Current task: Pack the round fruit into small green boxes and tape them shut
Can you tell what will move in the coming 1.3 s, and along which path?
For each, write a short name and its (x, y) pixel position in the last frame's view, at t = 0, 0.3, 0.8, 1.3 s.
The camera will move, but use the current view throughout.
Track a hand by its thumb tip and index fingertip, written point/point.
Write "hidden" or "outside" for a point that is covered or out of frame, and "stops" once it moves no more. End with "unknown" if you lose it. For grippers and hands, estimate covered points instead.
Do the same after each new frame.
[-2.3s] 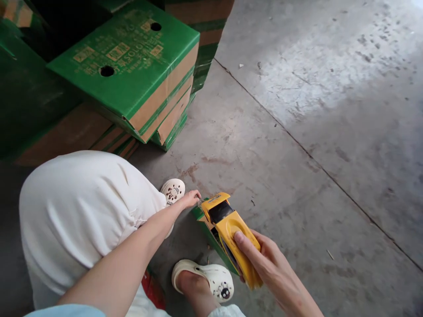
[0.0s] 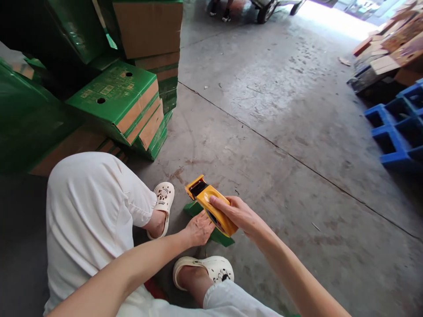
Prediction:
yellow tape dispenser: (211, 204) (209, 204) (202, 193) (207, 193)
right hand: (207, 199)/(213, 213) (205, 199)/(210, 213) (197, 185)/(207, 200) (200, 183)/(206, 200)

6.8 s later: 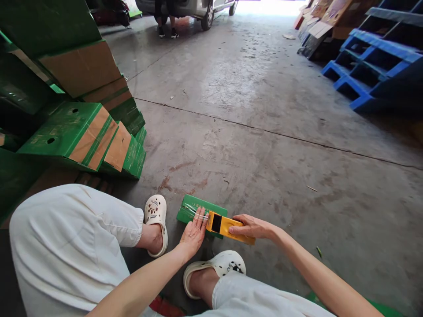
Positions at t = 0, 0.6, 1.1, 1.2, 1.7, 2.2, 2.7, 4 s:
left hand: (197, 230)/(207, 214) (198, 239)/(210, 221) (195, 237)/(202, 224) (191, 228)/(193, 212) (186, 224)/(197, 204) (187, 221)/(197, 203) (187, 222)/(197, 203) (191, 219)/(197, 206)
right hand: (229, 229)/(232, 230) (231, 234)/(241, 235) (230, 230)/(241, 233) (230, 230)/(240, 233) (229, 227)/(240, 231) (230, 226)/(241, 230) (229, 227)/(240, 232) (232, 231)/(241, 236)

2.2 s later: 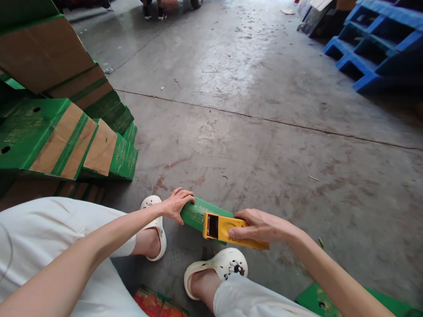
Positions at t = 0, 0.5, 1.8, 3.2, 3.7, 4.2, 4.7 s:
left hand: (184, 223)/(194, 203) (184, 224)/(194, 203) (188, 221)/(193, 206) (188, 231)/(194, 207) (188, 229)/(193, 207) (189, 229)/(201, 200) (190, 230)/(209, 202)

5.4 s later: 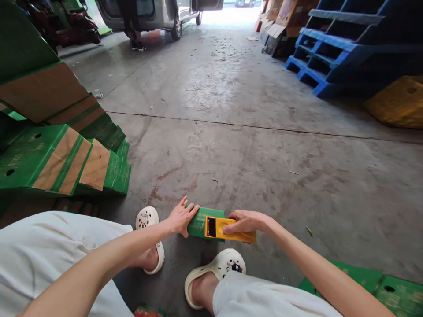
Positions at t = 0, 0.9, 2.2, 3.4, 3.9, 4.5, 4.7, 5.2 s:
yellow tape dispenser: (227, 229) (226, 226) (235, 233) (255, 247) (244, 243) (250, 243) (242, 235) (243, 227)
left hand: (185, 239)/(200, 207) (200, 242)/(207, 208) (207, 243)/(215, 212) (207, 245)/(216, 215) (208, 245)/(216, 215) (186, 238)/(195, 211) (193, 237)/(191, 212) (221, 223)/(222, 202)
right hand: (224, 232)/(233, 231) (221, 229)/(231, 229) (230, 236)/(240, 235) (248, 246)/(254, 246) (242, 241)/(247, 240) (247, 240)/(252, 250) (241, 234)/(244, 244) (240, 223)/(243, 235)

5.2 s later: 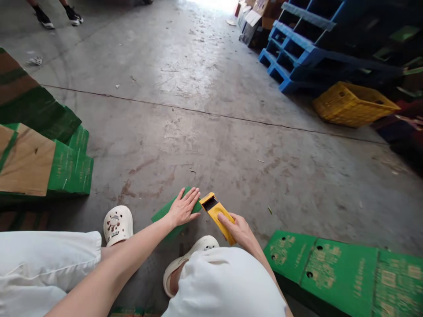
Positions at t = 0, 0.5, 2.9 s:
yellow tape dispenser: (220, 217) (209, 224) (197, 239)
left hand: (200, 213)/(201, 193) (192, 198)/(192, 207) (170, 200)/(174, 195)
right hand: (218, 214)/(220, 223) (212, 224)/(205, 225) (198, 240)/(199, 240)

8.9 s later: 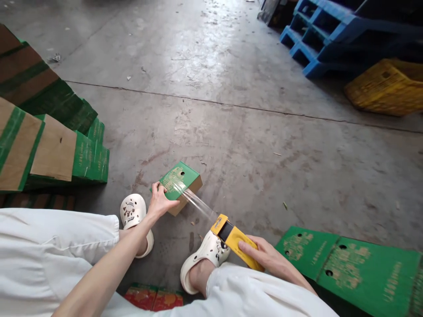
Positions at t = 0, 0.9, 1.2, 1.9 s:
yellow tape dispenser: (237, 241) (208, 214) (199, 205) (194, 196)
small green cardboard box: (180, 187) (172, 182) (170, 178) (169, 175)
left hand: (177, 200)/(166, 192) (164, 186)/(153, 176) (158, 179)/(160, 165) (169, 189)/(162, 164)
right hand: (237, 242)/(234, 246) (207, 212)/(212, 220) (197, 203)/(201, 211) (194, 196)/(197, 203)

